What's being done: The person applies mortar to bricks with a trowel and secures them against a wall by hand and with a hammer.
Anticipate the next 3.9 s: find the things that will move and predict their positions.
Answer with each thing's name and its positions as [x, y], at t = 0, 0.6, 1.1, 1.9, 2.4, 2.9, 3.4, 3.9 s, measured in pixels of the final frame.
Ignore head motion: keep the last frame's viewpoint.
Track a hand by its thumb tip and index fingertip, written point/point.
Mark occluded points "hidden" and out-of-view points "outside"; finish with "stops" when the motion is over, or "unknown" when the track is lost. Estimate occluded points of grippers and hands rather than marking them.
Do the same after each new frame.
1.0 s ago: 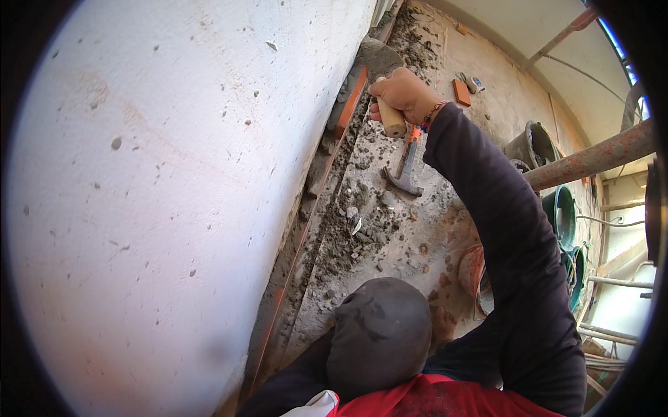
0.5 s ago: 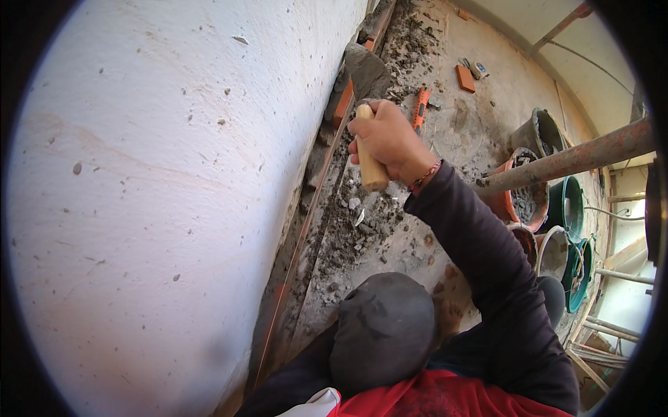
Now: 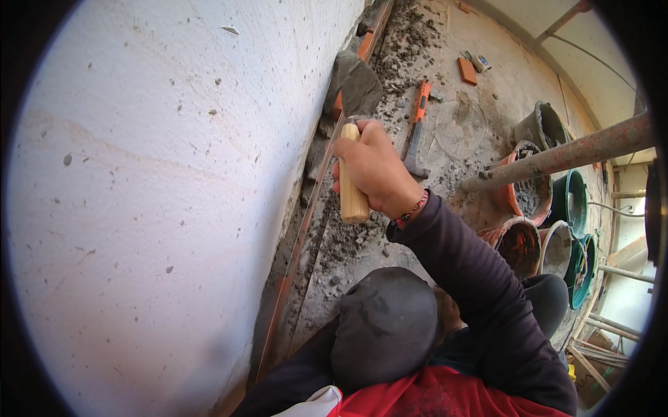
steel trowel with wooden handle: [355, 113] [356, 89] [365, 53] [375, 73] [450, 155] [585, 253] [567, 267] [555, 241]
nearly empty orange bucket: [515, 248] [515, 248] [515, 248] [515, 248] [515, 248] [515, 248] [541, 276] [484, 214]
left hand: [393, 303]/[390, 292] [393, 301]/[390, 291] [391, 300]/[388, 290] [390, 300]/[387, 290] [379, 297]/[377, 286] [397, 274]/[394, 267] [480, 246]/[473, 252] [413, 177]/[420, 178]
right hand: [333, 143]/[343, 132] [333, 100]/[336, 104] [341, 63]/[342, 70] [348, 93]/[358, 84] [477, 217]/[470, 197] [572, 304]/[573, 285] [551, 303]/[552, 287] [530, 273]/[535, 258]

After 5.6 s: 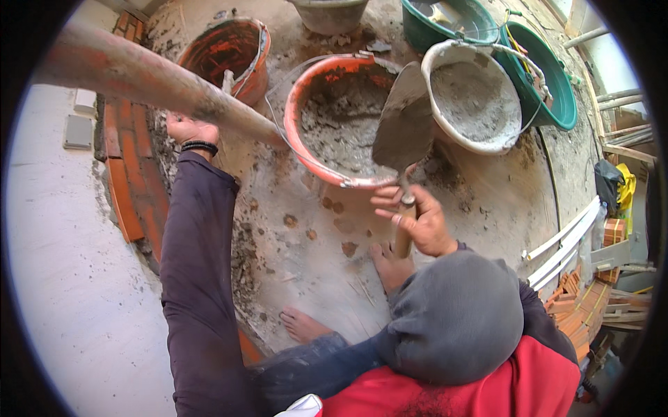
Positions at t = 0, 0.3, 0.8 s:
steel trowel with wooden handle: [404, 146] [443, 150] [421, 187]
left hand: [168, 107]/[189, 91] [302, 157]/[327, 167] [293, 142]/[305, 161]
right hand: [397, 214]/[395, 191] [450, 203]/[449, 182] [437, 216]/[436, 199]

